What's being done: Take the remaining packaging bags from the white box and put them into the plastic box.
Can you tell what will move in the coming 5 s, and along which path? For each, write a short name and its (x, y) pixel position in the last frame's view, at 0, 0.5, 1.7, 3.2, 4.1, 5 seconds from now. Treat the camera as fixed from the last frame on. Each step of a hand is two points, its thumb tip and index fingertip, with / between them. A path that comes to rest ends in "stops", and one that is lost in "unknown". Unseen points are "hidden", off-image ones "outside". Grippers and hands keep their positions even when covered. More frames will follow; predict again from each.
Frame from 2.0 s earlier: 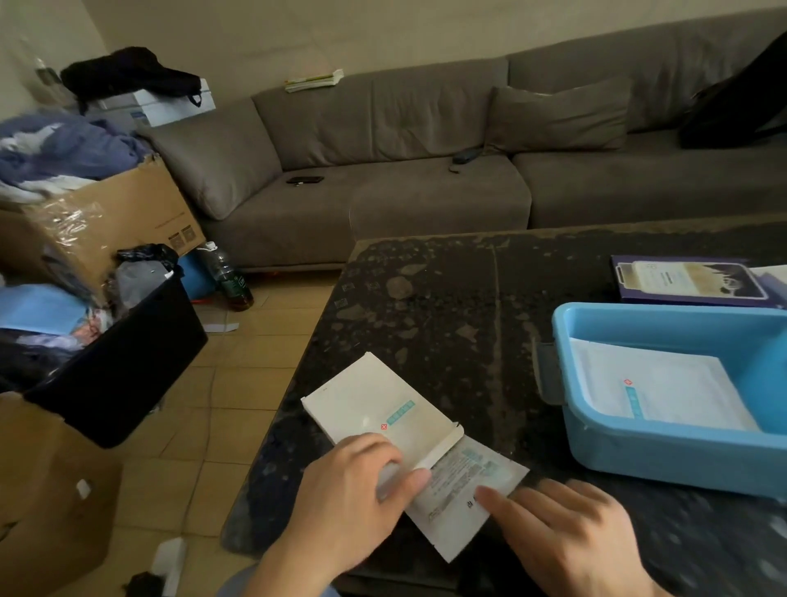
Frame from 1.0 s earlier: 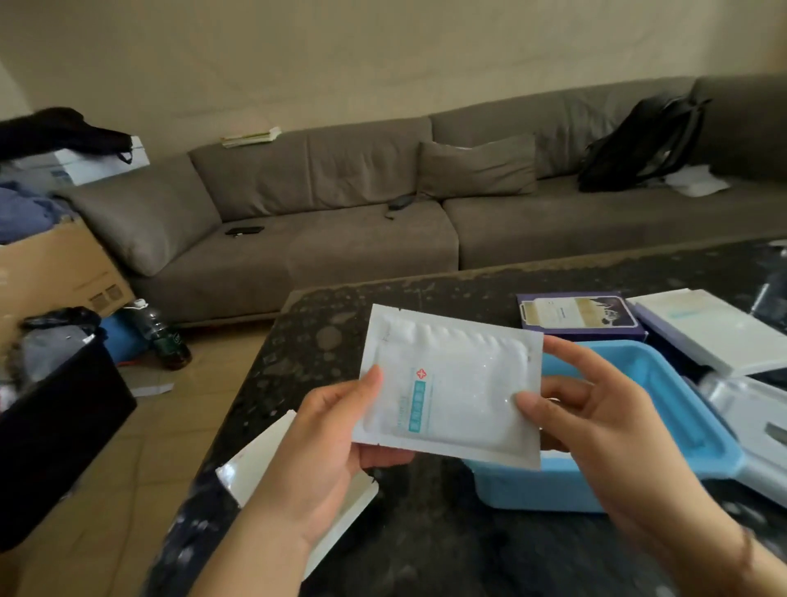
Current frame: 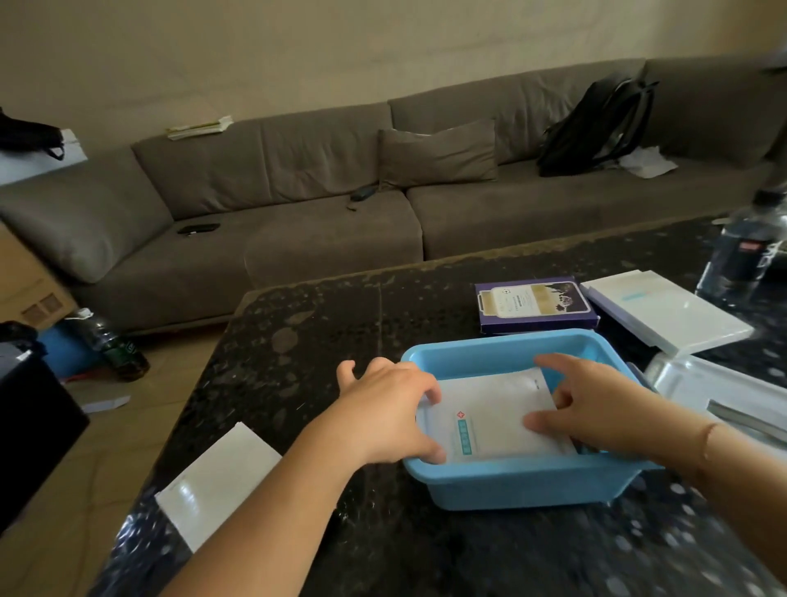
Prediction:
white carton with teal label: (231, 490) (231, 490) (220, 493) (219, 501) stops
white sachet: hidden hidden hidden (409, 384) (494, 412) (486, 423)
left hand: (448, 450)/(443, 392) (414, 437)/(409, 392) (195, 534)/(203, 535) (350, 378)/(374, 364) (446, 431)/(439, 377) (361, 465)/(346, 442)
right hand: (517, 416)/(525, 358) (504, 381)/(515, 325) (221, 541)/(222, 511) (455, 420)/(458, 377) (522, 409)/(529, 350) (522, 366)/(519, 323)

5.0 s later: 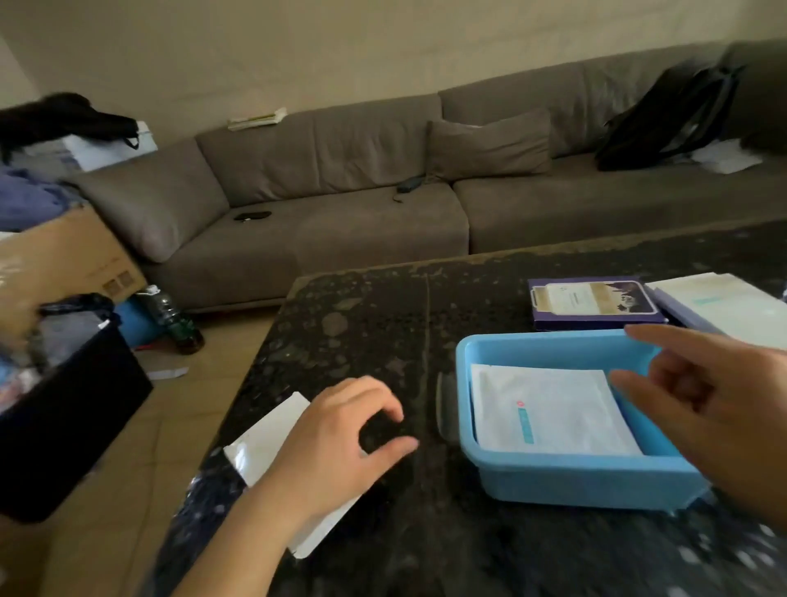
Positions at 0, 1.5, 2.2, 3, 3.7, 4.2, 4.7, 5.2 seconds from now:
white carton with teal label: (283, 462) (290, 446) (297, 452) stops
white sachet: hidden (331, 532) (393, 504) (569, 357) (558, 410) (543, 415) stops
left hand: (423, 444)/(407, 421) (282, 481)/(278, 476) (398, 445)/(404, 463) (470, 355)/(465, 345) (505, 433)/(499, 380) (391, 555)/(380, 458) (266, 452)/(277, 457) (260, 446)/(270, 447)
right hand: (605, 357)/(597, 316) (350, 555)/(354, 544) (395, 419)/(389, 379) (613, 350)/(622, 297) (579, 403)/(588, 358) (573, 432)/(565, 414) (312, 543)/(305, 501) (302, 507)/(306, 497)

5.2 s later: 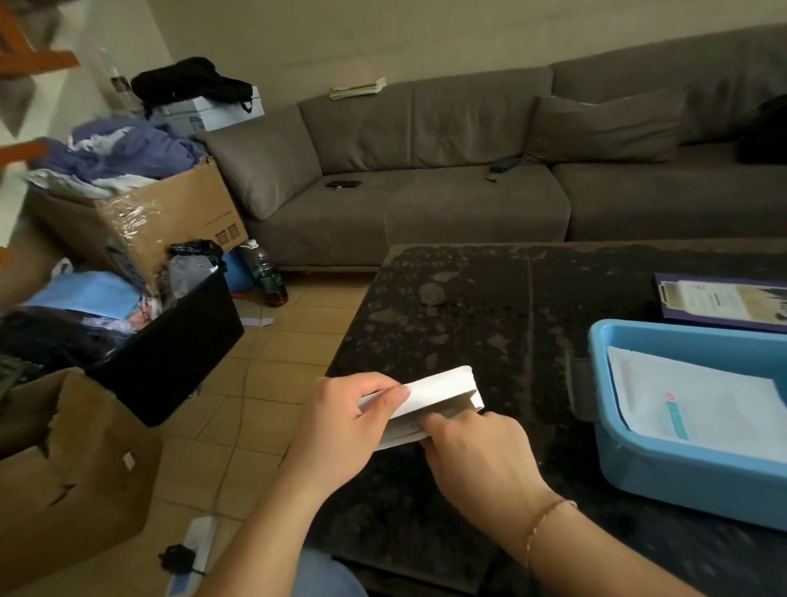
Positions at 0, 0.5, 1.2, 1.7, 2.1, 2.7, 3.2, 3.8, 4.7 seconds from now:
white carton with teal label: (424, 402) (421, 401) (498, 418) stops
white sachet: hidden (457, 453) (615, 347) (734, 343) (718, 402) (720, 411) stops
left hand: (402, 388)/(409, 391) (427, 421)/(431, 415) (565, 279)/(591, 288) (652, 322)/(653, 338) (647, 423)/(649, 349) (654, 430)/(643, 370) (659, 432)/(642, 373) (650, 423)/(654, 365) (653, 426)/(641, 370)
right hand: (424, 453)/(431, 444) (491, 459)/(488, 466) (747, 305)/outside outside/(786, 307) (766, 395)/(751, 347) (755, 421)/(743, 367) (754, 424)/(740, 360) (752, 418)/(750, 363) (750, 418)/(748, 360)

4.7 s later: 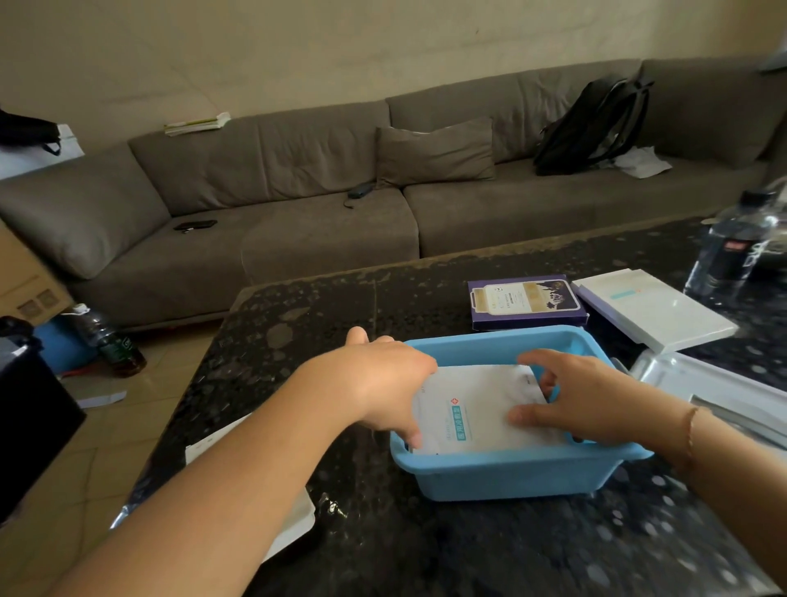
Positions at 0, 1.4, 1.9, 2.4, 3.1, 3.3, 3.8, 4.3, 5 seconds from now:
white carton with teal label: (255, 492) (255, 492) (255, 492) (226, 503) (128, 535) (140, 529) (155, 521) (161, 520) (150, 526)
left hand: (429, 441)/(425, 386) (420, 440)/(438, 381) (416, 418)/(425, 364) outside/(229, 537) (105, 482)/(138, 456) (109, 486)/(134, 460) (133, 478)/(146, 469) (134, 492)/(136, 480) (161, 474)/(181, 448)
right hand: (501, 411)/(506, 356) (491, 400)/(530, 350) (491, 394)/(516, 326) (309, 526)/(288, 481) (213, 463)/(213, 435) (225, 463)/(220, 444) (225, 457)/(222, 446) (175, 457)/(180, 462) (188, 499)/(195, 503)

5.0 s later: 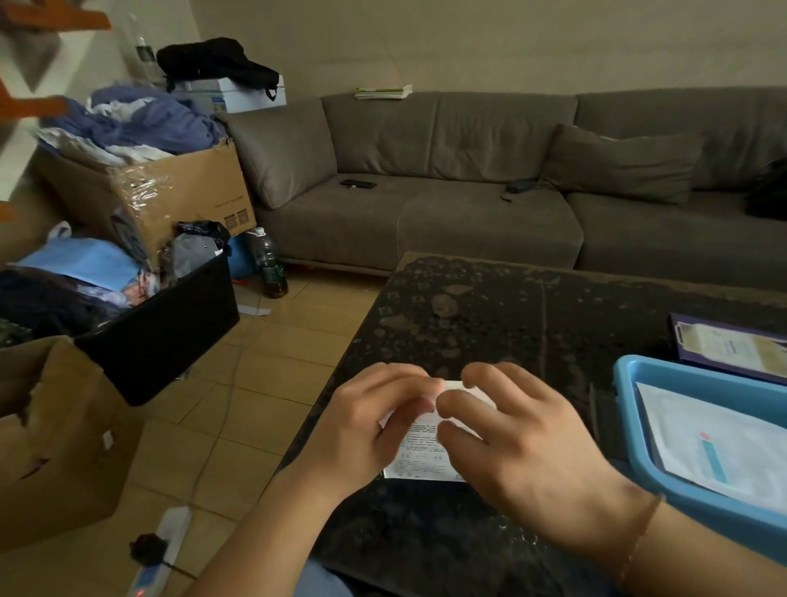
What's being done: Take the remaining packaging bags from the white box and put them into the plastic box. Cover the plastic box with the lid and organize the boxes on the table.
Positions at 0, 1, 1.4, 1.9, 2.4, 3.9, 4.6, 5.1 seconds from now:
white carton with teal label: (428, 437) (457, 372) (466, 360) (474, 363) (470, 372) stops
blue plastic box: (711, 455) (711, 455) (711, 455) (711, 455) (711, 455) (711, 455) (711, 455) (736, 523)
white lid with grey handle: outside outside outside outside hidden (758, 456) (745, 455) (746, 455)
left hand: (426, 395)/(438, 379) (452, 405)/(466, 374) (504, 419)/(510, 391) (541, 390)/(542, 386) (614, 362)/(621, 352) (650, 399)/(645, 420) (653, 397)/(627, 428) (766, 538)/(671, 424)
right hand: (455, 427)/(457, 432) (506, 426)/(499, 364) outside outside unknown

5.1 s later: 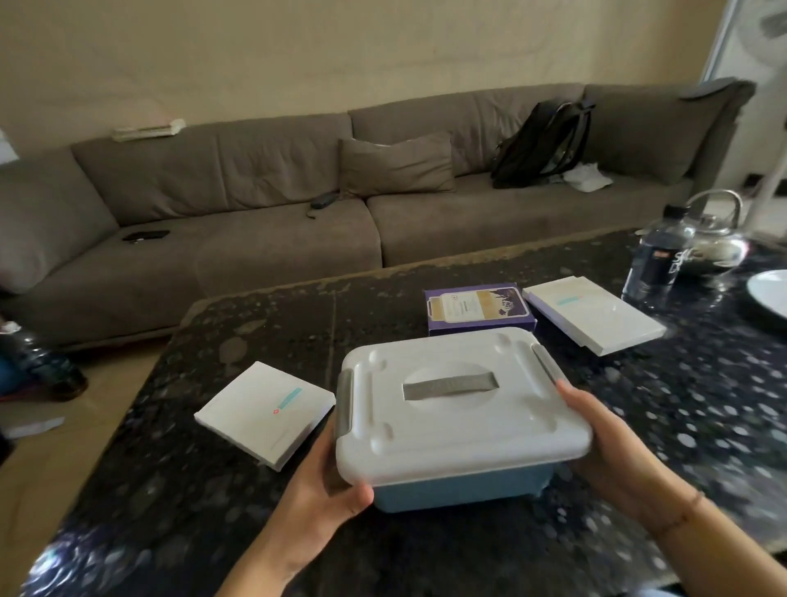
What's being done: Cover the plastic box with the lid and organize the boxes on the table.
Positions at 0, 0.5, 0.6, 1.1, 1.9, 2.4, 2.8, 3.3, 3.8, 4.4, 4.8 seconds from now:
white carton with teal label: (266, 412) (266, 412) (266, 412) (266, 412) (266, 412) (266, 412) (266, 412) (281, 419) (266, 452) (226, 360) (238, 399)
blue plastic box: (460, 462) (664, 449) (708, 447) (595, 404) (595, 404) (595, 404) (595, 404) hidden hidden hidden hidden
white lid with grey handle: (457, 400) (648, 387) (697, 389) (668, 387) (668, 387) (668, 387) hidden hidden hidden hidden hidden
white carton with teal label: (598, 314) (598, 314) (598, 314) (598, 314) (603, 315) (524, 241) (373, 406) (360, 395) (279, 418) (223, 429) (233, 419)
white carton with teal label: (579, 322) (579, 322) (579, 322) (579, 322) (583, 312) (496, 176) (367, 347) (336, 399) (266, 420) (221, 374) (233, 408)
left hand: (389, 501)/(374, 409) (634, 475)/(550, 375) (705, 477)/(591, 370) (602, 334)/(560, 317) (585, 295)/(591, 304) (512, 236)/(488, 218) (354, 404)/(333, 378) (259, 397)/(286, 354) (216, 387)/(237, 403) (200, 423)/(189, 383) (211, 395)/(214, 393)
right hand: (552, 386)/(520, 390) (763, 363)/(735, 374) outside/(786, 378) outside (604, 310)/(609, 308) (525, 257)/(512, 225) (372, 421)/(384, 367) (356, 413)/(376, 411) (284, 425)/(297, 430) (209, 427)/(247, 356) (234, 388)/(261, 357)

